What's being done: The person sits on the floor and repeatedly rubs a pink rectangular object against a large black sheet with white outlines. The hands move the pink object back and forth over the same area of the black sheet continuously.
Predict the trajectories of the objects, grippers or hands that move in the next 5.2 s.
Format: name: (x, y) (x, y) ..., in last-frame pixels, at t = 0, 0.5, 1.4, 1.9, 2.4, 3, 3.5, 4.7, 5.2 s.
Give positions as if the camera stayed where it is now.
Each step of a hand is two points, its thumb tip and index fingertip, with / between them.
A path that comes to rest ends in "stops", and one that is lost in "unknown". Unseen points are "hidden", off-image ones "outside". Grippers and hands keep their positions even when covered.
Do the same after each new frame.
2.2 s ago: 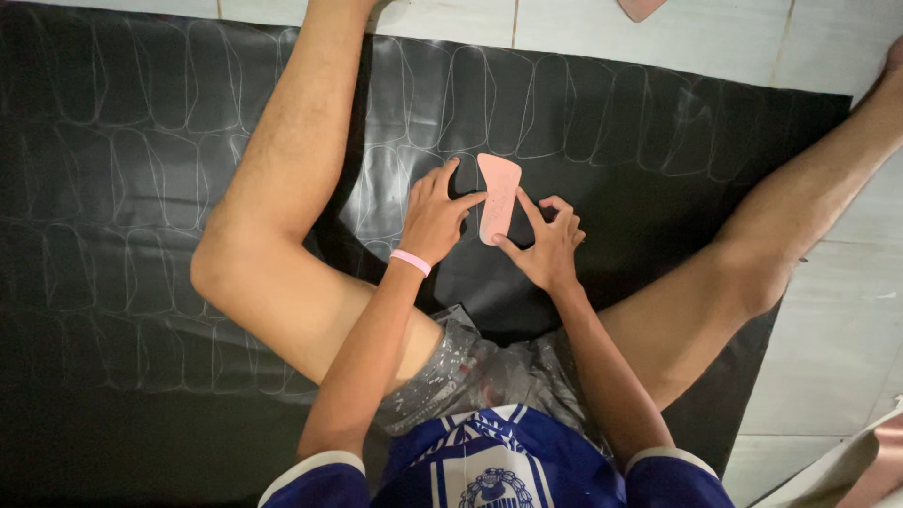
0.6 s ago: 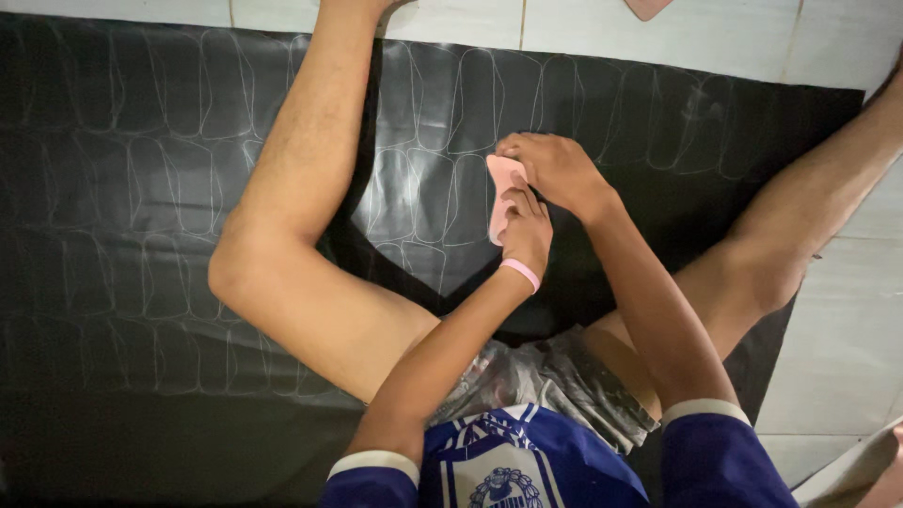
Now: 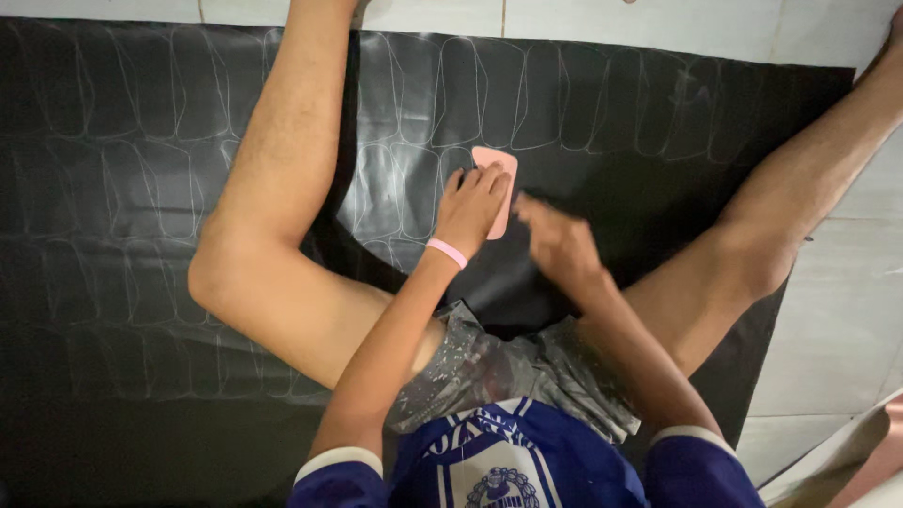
pink pattern template: (498, 192) (500, 195) (530, 203) (526, 197) stops
left hand: (496, 198)/(504, 176) (487, 223)/(501, 181) (515, 228)/(511, 205) (502, 229)/(510, 189) (504, 235)/(509, 190) (510, 215)/(519, 181) (519, 234)/(528, 213) (513, 210)/(525, 204) (512, 223)/(525, 202)
right hand: (537, 222)/(521, 208) (524, 254)/(504, 244) (531, 245)/(551, 197) (527, 240)/(543, 191) (525, 242)/(542, 192) (567, 188)/(582, 166) (517, 243)/(508, 237) (531, 266)/(517, 254) (580, 242)/(565, 227)

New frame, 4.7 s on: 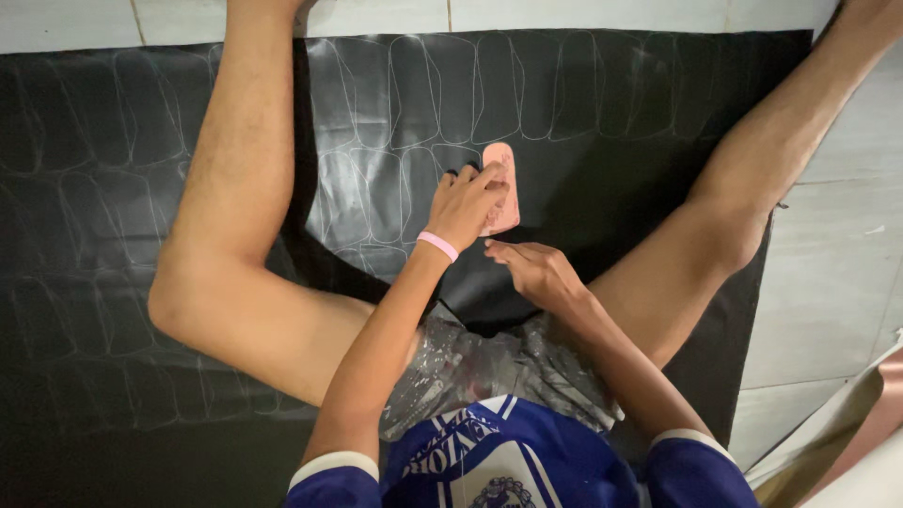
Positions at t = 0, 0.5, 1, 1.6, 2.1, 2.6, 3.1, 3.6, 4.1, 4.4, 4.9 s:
pink pattern template: (501, 189) (497, 189) (528, 201) (509, 201) (508, 200) (506, 201) (511, 196) stops
thin marking pen: hidden (524, 212) hidden hidden hidden hidden hidden hidden hidden hidden (515, 246)
left hand: (487, 206)/(499, 198) (487, 219)/(499, 196) (528, 246)/(533, 231) (492, 230)/(491, 201) (492, 229)/(494, 201) (493, 231)/(494, 202) (522, 226)/(522, 193) (515, 234)/(524, 205) (507, 229)/(528, 198) (520, 225)/(532, 197) (500, 214)/(508, 186)
right hand: (510, 260)/(494, 249) (555, 232)/(539, 218) (612, 181)/(607, 184) (519, 252)/(531, 200) (519, 252)/(528, 199) (518, 252)/(527, 200) (549, 192)/(553, 187) (513, 247)/(502, 242) (514, 172)/(499, 152) (550, 169)/(530, 160) (538, 258)/(524, 250)

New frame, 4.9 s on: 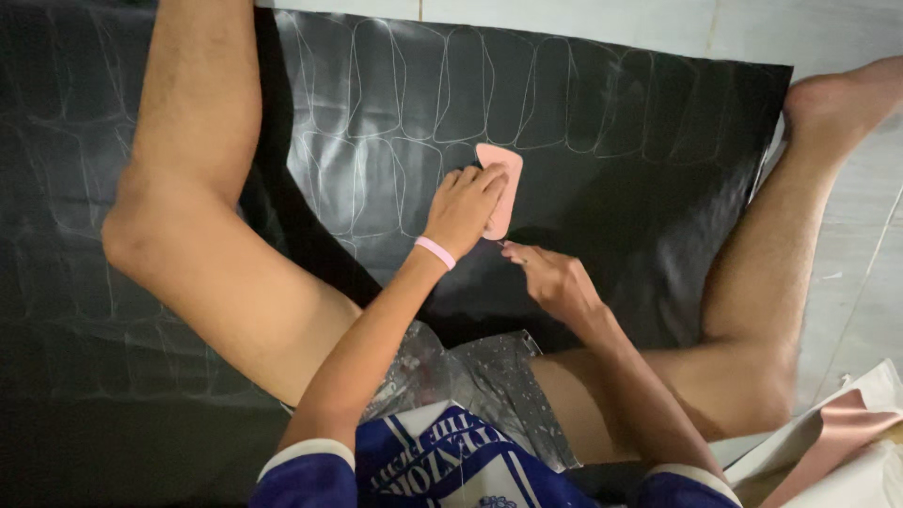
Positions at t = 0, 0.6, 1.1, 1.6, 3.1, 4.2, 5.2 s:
pink pattern template: (501, 190) (503, 189) (535, 199) (526, 196) (530, 185) (527, 181) (519, 174)
left hand: (489, 211)/(501, 183) (489, 207)/(505, 171) (522, 280)/(524, 253) (499, 219)/(503, 188) (517, 229)/(540, 205) (514, 198)/(528, 181) (505, 187)/(520, 171)
right hand: (522, 259)/(510, 250) (545, 212)/(532, 203) (562, 225)/(576, 194) (529, 243)/(548, 192) (531, 240)/(518, 230) (565, 238)/(547, 223) (521, 240)/(504, 229)

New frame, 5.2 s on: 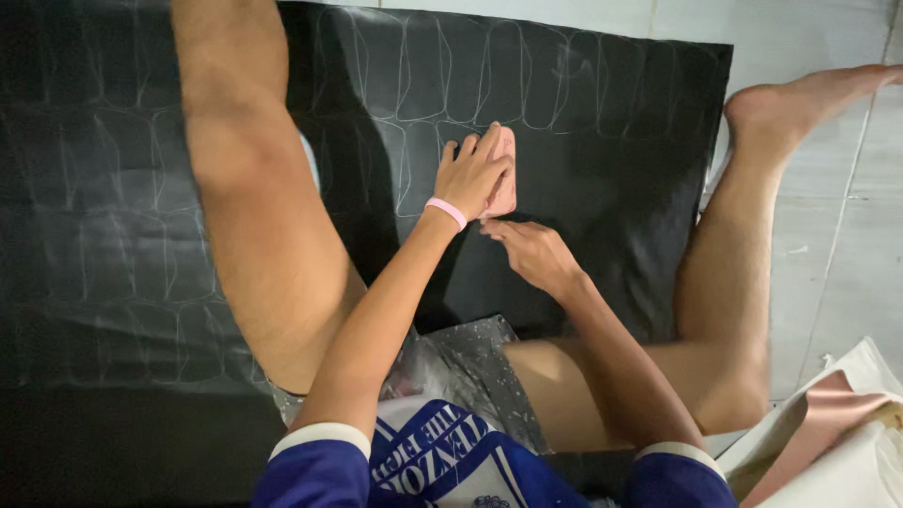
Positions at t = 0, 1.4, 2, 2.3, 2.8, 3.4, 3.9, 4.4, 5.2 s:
pink pattern template: (502, 174) (498, 169) (539, 178) (531, 182) (528, 179) (526, 180) (525, 174) (522, 176) (525, 162)
thin marking pen: hidden (509, 212) hidden hidden hidden hidden hidden hidden (557, 145)
left hand: (489, 187)/(503, 171) (481, 199)/(497, 171) (538, 242)/(528, 216) (508, 199)/(509, 172) (510, 200)/(513, 172) (511, 213)/(510, 176) (541, 234)/(550, 214) (542, 224)/(539, 207) (537, 192)/(537, 173)
right hand: (506, 237)/(489, 227) (535, 227)/(520, 221) (544, 230)/(574, 178) (532, 231)/(554, 178) (530, 229)/(550, 178) (528, 232)/(548, 181) (536, 216)/(528, 207) (538, 173)/(534, 159) (587, 178)/(568, 158)

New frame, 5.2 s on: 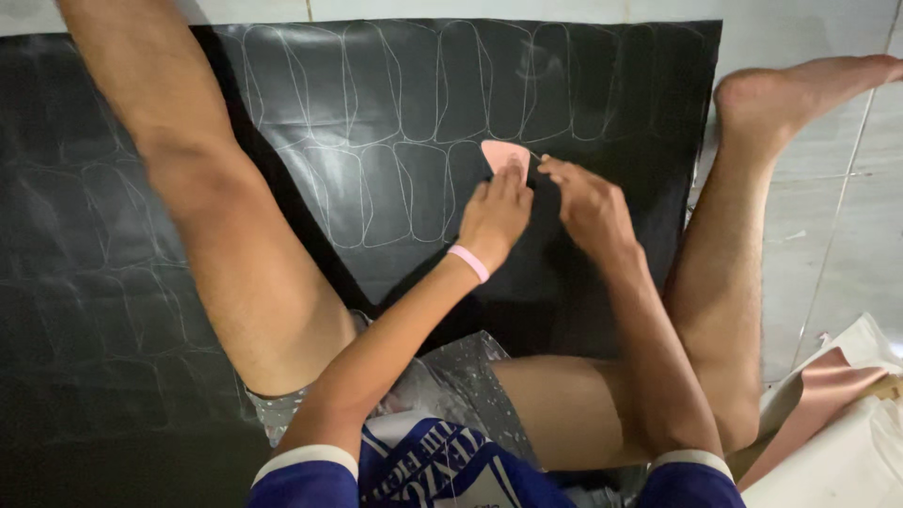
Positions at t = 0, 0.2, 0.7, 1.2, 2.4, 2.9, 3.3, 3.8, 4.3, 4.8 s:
pink pattern template: (508, 172) (508, 186) (507, 188) (539, 187) (531, 185) (535, 181) (534, 186) (534, 178) (531, 184) (528, 187)
thin marking pen: (536, 157) hidden hidden hidden hidden hidden hidden hidden hidden (526, 232)
left hand: (522, 202)/(520, 182) (503, 195)/(514, 165) (496, 217)/(511, 165) (527, 273)/(529, 245) (516, 222)/(516, 180) (529, 237)/(545, 226) (527, 240)/(544, 219) (552, 213)/(550, 194) (513, 217)/(535, 174) (509, 219)/(530, 175)
right hand: (569, 187)/(548, 169) (546, 250)/(530, 235) (551, 238)/(532, 227) (569, 216)/(582, 188) (533, 235)/(550, 185) (550, 221)/(538, 210) (537, 241)/(524, 229) (586, 162)/(567, 149) (559, 255)/(542, 244) (548, 246)/(534, 237)

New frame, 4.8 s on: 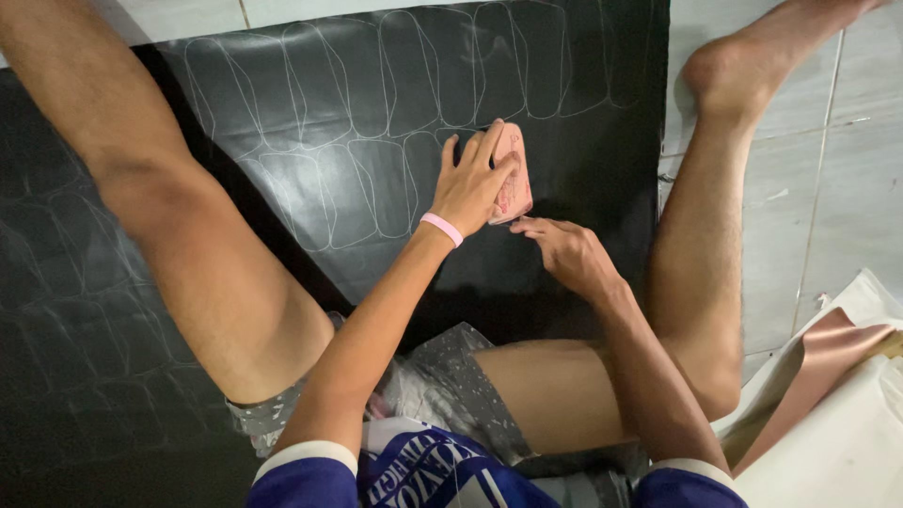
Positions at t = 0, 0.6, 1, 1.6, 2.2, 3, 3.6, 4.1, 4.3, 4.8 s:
pink pattern template: (512, 175) (512, 175) (511, 175) (531, 107) (541, 176) (539, 172) (534, 163) stops
left hand: (496, 210)/(513, 162) (496, 210)/(515, 163) (497, 210)/(514, 162) (513, 141)/(512, 137) (520, 201)/(517, 172) (522, 203)/(523, 173) (536, 197)/(545, 169) (555, 212)/(562, 184) (551, 210)/(557, 188) (557, 194)/(558, 169)
right hand: (535, 235)/(519, 227) (533, 243)/(511, 233) (543, 239)/(519, 230) (623, 180)/(613, 175) (550, 227)/(567, 176) (543, 228)/(557, 179) (608, 147)/(608, 135) (550, 209)/(539, 201) (553, 202)/(551, 199) (555, 140)/(549, 124)

